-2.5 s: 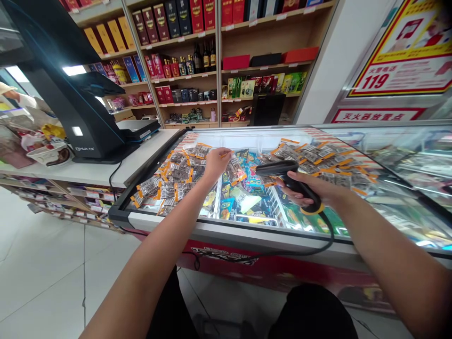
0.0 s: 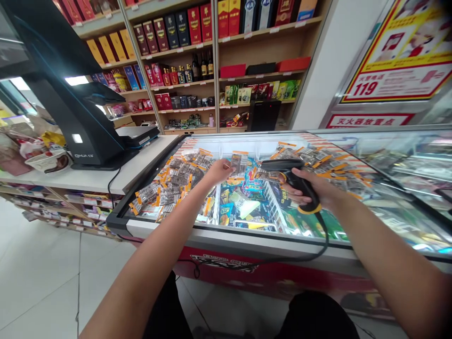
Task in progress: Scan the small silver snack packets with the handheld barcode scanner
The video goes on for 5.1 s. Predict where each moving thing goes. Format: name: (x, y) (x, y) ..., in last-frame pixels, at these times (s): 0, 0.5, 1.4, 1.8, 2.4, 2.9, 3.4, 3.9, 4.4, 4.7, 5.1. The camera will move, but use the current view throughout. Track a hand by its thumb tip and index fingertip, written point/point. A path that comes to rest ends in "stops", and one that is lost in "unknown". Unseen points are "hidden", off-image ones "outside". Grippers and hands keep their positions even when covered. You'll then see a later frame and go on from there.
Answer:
silver snack packet with orange ends: (239, 165) (239, 167) (254, 177) (257, 177) (257, 177) (257, 177) (257, 177) hidden hidden hidden hidden
silver snack packet with orange ends: hidden hidden hidden hidden (220, 159) (224, 161) (238, 177) (252, 182) stops
silver snack packet with orange ends: hidden hidden hidden hidden hidden hidden hidden hidden (212, 152) (230, 152) (236, 163)
left hand: (233, 169)/(230, 172) (235, 171)/(231, 174) (250, 181)/(251, 174) (206, 166)/(206, 163) (224, 163)/(219, 156) (228, 167)/(223, 161) (234, 180)/(234, 175) (218, 160)/(216, 155) (210, 157)/(212, 150) (231, 153)/(225, 149) (238, 164)/(232, 160)

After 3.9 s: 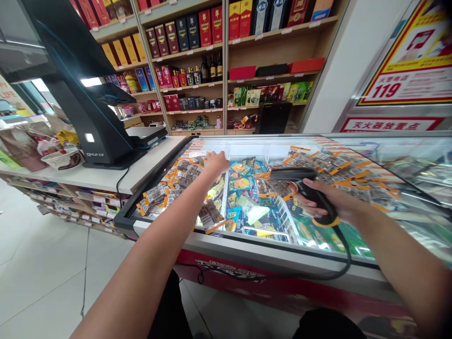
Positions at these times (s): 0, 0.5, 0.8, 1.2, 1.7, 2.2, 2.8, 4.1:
silver snack packet with orange ends: hidden (221, 155) (239, 156) (246, 167) (248, 168) (247, 167) (267, 186) hidden
left hand: (227, 163)/(225, 158) (218, 159)/(220, 153) (241, 156)/(235, 152) (247, 167)/(241, 163) (249, 168)/(241, 166) (248, 168)/(241, 164) (272, 198)/(270, 183) (224, 135)/(233, 152)

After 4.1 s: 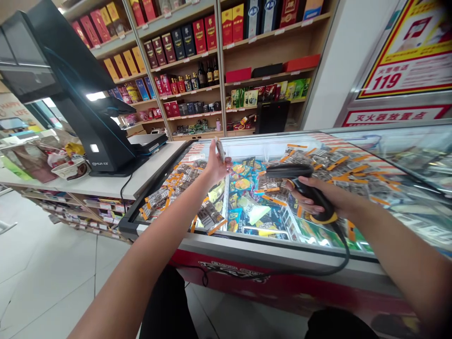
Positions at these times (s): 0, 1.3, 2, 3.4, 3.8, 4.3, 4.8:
silver snack packet with orange ends: (220, 152) (234, 165) (235, 165) (258, 183) hidden hidden hidden
silver snack packet with orange ends: hidden hidden hidden hidden hidden (213, 159) (235, 164)
left hand: (219, 139)/(229, 154) (227, 155)/(240, 158) (228, 156)/(240, 157) (263, 199)/(257, 183) (212, 169)/(207, 166) (209, 166)/(211, 162) (239, 170)/(232, 162)

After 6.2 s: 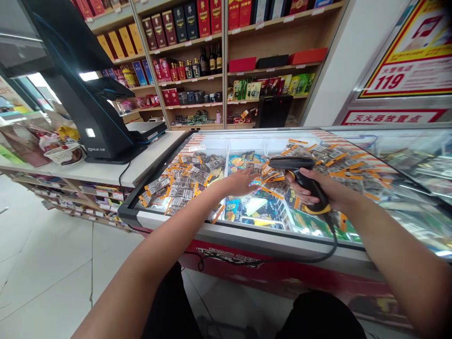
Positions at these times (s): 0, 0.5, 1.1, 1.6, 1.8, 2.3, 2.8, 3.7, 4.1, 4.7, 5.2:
black handheld barcode scanner: (300, 174) (300, 174) (299, 175) (297, 175) (296, 174) (299, 175) (297, 175) (292, 182) (294, 180) stops
silver snack packet with orange ends: (214, 212) (211, 210) (236, 153) (236, 158) (240, 165) (249, 170) (249, 172) hidden hidden hidden hidden
silver snack packet with orange ends: hidden hidden hidden hidden hidden hidden (195, 166) (240, 171) (245, 170) (245, 180) (245, 180)
left hand: (260, 187)/(262, 177) (202, 210)/(213, 201) (235, 160)/(231, 151) (236, 164)/(229, 157) (241, 169)/(235, 158) (253, 185)/(255, 173) (204, 175)/(200, 165) (237, 163)/(235, 158) (236, 169)/(234, 163) (206, 163)/(205, 157) (212, 154)/(206, 150)
right hand: (296, 169)/(292, 182) (297, 171)/(295, 182) (294, 173)/(290, 184) (292, 171)/(291, 184) (292, 170)/(291, 183) (293, 170)/(292, 182) (291, 171)/(290, 183) (287, 181)/(286, 195) (289, 178)/(289, 192) stops

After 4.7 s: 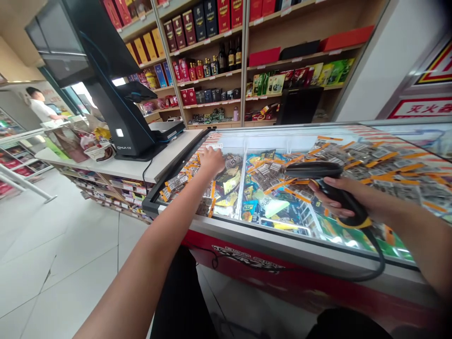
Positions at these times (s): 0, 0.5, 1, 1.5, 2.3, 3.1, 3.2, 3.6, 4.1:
black handheld barcode scanner: (325, 182) (325, 182) (327, 180) (328, 180) (333, 179) (332, 177) (331, 177) (328, 179) (323, 167)
silver snack packet with orange ends: hidden (224, 146) (245, 155) (250, 156) (252, 157) (263, 178) (270, 179) (281, 177) hidden
left hand: (223, 162)/(222, 156) (230, 152)/(224, 149) (245, 141)/(248, 159) (251, 150)/(258, 152) (255, 152)/(260, 152) (276, 200)/(265, 177) (282, 200)/(271, 175) (296, 190)/(276, 161) (203, 172)/(196, 171)
right hand: (318, 179)/(316, 194) (317, 179)/(316, 196) (321, 179)/(316, 193) (324, 176)/(317, 192) (332, 176)/(324, 192) (328, 173)/(321, 188) (327, 173)/(321, 188) (321, 173)/(318, 191) (316, 167)/(309, 169)

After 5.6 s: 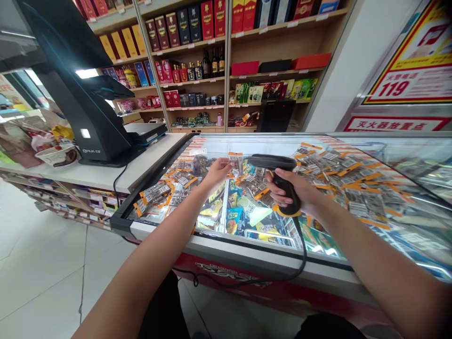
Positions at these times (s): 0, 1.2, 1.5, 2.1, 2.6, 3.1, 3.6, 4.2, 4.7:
black handheld barcode scanner: (278, 173) (284, 170) (279, 174) (272, 181) (276, 177) (278, 177) (274, 180) stops
silver snack packet with orange ends: hidden (200, 169) (216, 167) (225, 162) (226, 177) (237, 177) (237, 177) hidden hidden
silver snack packet with orange ends: hidden hidden hidden hidden hidden hidden (205, 176) (230, 175) (238, 177)
left hand: (234, 164)/(231, 163) (195, 168)/(199, 166) (216, 165)/(215, 161) (226, 161)/(218, 156) (222, 179)/(224, 176) (208, 175)/(206, 166) (202, 176)/(202, 165) (227, 170)/(233, 164) (229, 175)/(236, 161)
right hand: (271, 169)/(272, 181) (276, 165)/(276, 176) (270, 171)/(270, 180) (259, 179)/(267, 189) (263, 173)/(268, 183) (264, 172)/(270, 182) (262, 178)/(272, 188) (261, 183)/(266, 194) (263, 181)/(266, 191)

